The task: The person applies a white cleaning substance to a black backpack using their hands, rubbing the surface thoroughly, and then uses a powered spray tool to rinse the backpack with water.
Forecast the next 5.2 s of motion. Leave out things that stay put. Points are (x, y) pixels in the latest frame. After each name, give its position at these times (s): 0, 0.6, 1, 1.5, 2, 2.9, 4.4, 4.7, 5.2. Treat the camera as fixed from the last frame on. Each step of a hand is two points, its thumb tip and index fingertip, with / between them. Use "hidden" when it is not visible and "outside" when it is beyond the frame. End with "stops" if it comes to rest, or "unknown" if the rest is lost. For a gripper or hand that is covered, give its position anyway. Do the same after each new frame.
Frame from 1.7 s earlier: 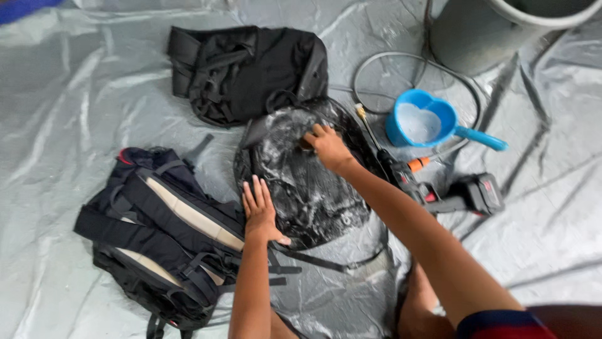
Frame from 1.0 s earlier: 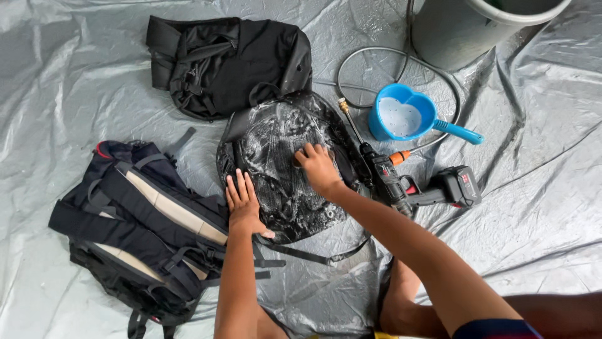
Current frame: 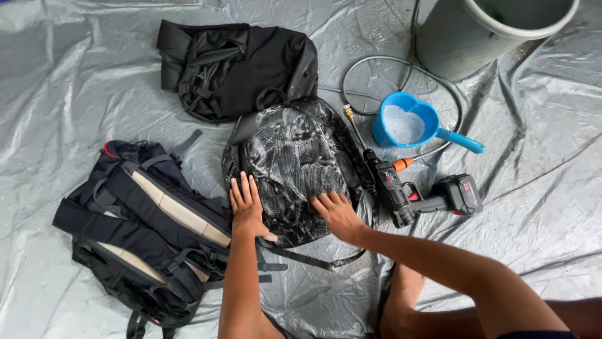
small dark scrub brush: (322, 202) (307, 205) (279, 216) (314, 191) (346, 176) (319, 182) (319, 204) (331, 188) (314, 165)
left hand: (273, 242)/(250, 177) (272, 242)/(249, 177) (262, 231)/(249, 176) (272, 242)/(251, 178) (307, 242)/(278, 191) (301, 236)/(288, 188) (284, 247)/(266, 186) (284, 250)/(256, 185) (284, 251)/(253, 188)
right hand: (320, 212)/(314, 201) (301, 209)/(297, 192) (281, 223)/(271, 206) (306, 195)/(309, 175) (338, 182)/(339, 162) (309, 191)/(310, 172) (313, 208)/(313, 190) (325, 192)/(332, 176) (305, 167)/(306, 153)

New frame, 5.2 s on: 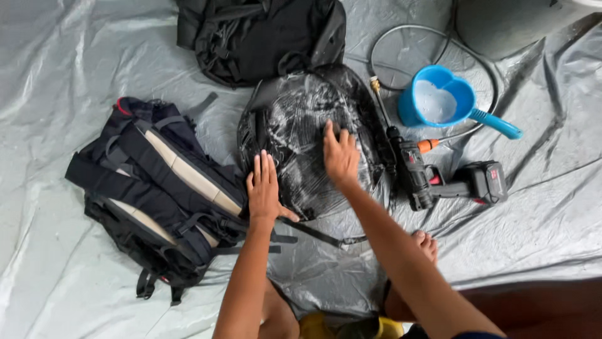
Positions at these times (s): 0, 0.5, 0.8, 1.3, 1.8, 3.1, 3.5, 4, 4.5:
small dark scrub brush: (336, 137) (278, 148) (277, 159) (273, 107) (285, 134) (275, 133) (336, 101) (289, 199) (290, 148)
left hand: (298, 223)/(270, 157) (282, 207)/(266, 164) (285, 205)/(267, 162) (296, 219)/(268, 162) (276, 213)/(270, 164) (281, 195)/(266, 160) (289, 222)/(267, 160) (276, 187)/(265, 156) (287, 223)/(267, 160)
right hand: (325, 138)/(328, 123) (266, 155)/(268, 135) (269, 166)/(265, 147) (267, 113)/(263, 99) (280, 140)/(275, 130) (271, 139)/(264, 131) (325, 102)/(334, 89) (287, 205)/(281, 194) (283, 153)/(278, 137)

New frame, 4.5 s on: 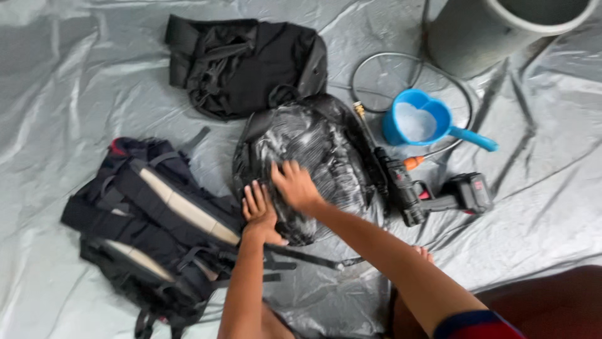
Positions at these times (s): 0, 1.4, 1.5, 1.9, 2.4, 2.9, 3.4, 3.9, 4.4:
small dark scrub brush: (284, 174) (299, 236) (299, 216) (290, 236) (299, 222) (333, 153) (298, 171) (293, 211) (283, 138)
left hand: (286, 248)/(263, 187) (272, 217)/(274, 177) (272, 219)/(276, 180) (272, 217)/(276, 177) (271, 216)/(275, 178) (270, 204)/(276, 178) (267, 199)/(276, 177) (268, 199)/(275, 176) (262, 201)/(264, 165)
right hand: (278, 179)/(272, 165) (292, 244)/(290, 228) (288, 220)/(291, 206) (282, 241)/(281, 229) (290, 227)/(290, 214) (324, 157)/(327, 142) (288, 177)/(290, 161) (283, 217)/(284, 199) (273, 141)/(275, 127)

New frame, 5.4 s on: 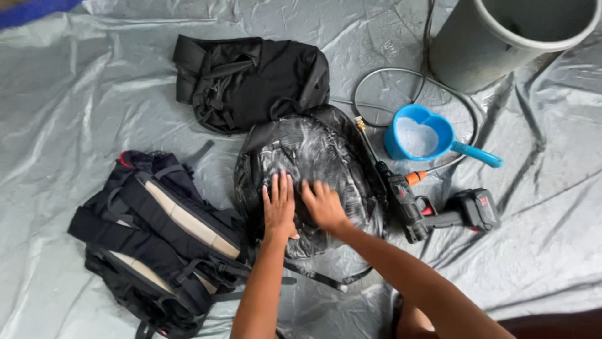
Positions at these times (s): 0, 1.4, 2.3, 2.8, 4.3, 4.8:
small dark scrub brush: (313, 192) (315, 207) (334, 200) (308, 223) (309, 219) (302, 222)
left hand: (292, 237)/(289, 177) (292, 235)/(291, 174) (296, 231)/(292, 172) (286, 218)/(291, 173) (290, 235)/(291, 172) (282, 225)/(290, 173)
right hand: (305, 198)/(303, 182) (306, 211)/(305, 197) (328, 198)/(331, 191) (298, 226)/(300, 211) (304, 222)/(303, 210) (293, 227)/(294, 211)

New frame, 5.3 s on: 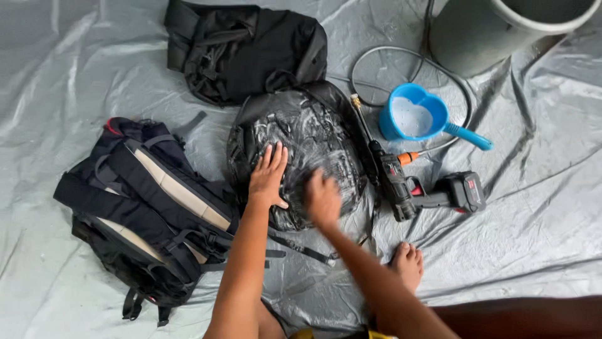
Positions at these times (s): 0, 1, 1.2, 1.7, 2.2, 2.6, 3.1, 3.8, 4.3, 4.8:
small dark scrub brush: (319, 185) (319, 144) (312, 131) (317, 119) (340, 154) (404, 110) stops
left hand: (282, 208)/(286, 149) (279, 197)/(267, 145) (279, 198)/(266, 147) (278, 197)/(263, 146) (319, 216)/(300, 159) (319, 219)/(301, 159) (318, 220)/(301, 156) (393, 189)/(398, 153) (400, 185)/(388, 150) (346, 212)/(325, 166)
right hand: (311, 184)/(318, 170) (312, 142)/(316, 134) (301, 130)/(310, 117) (306, 121)/(312, 108) (332, 164)/(346, 143) (401, 123)/(411, 104) (399, 133)/(402, 127) (395, 198)/(410, 181) (397, 227)/(409, 183) (409, 200)/(401, 184)

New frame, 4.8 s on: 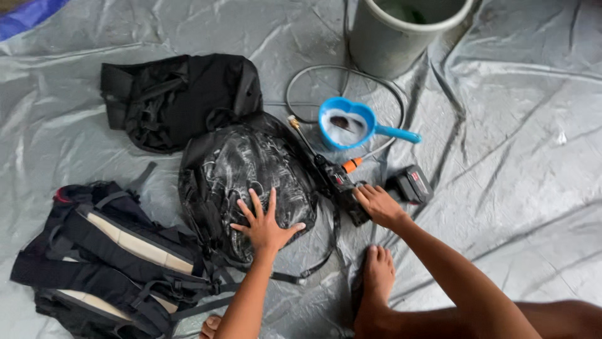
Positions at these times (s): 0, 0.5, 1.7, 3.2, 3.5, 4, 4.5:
soapy black backpack: (250, 189) (238, 162) stops
black cordless pressure washer gun: (357, 193) (349, 197) (325, 235) (294, 280) (266, 251) (270, 275) (262, 282)
left hand: (302, 228)/(273, 189) (290, 204)/(266, 161) (248, 218)/(228, 186) (249, 220)/(229, 193) (246, 221)/(230, 193) (239, 226)/(228, 194) (231, 230)/(218, 202)
right hand: (365, 203)/(353, 190) (352, 207)/(345, 188) (337, 269)/(302, 225) (307, 317)/(267, 277) (274, 287)/(241, 240) (280, 311)/(232, 266) (274, 315)/(221, 271)

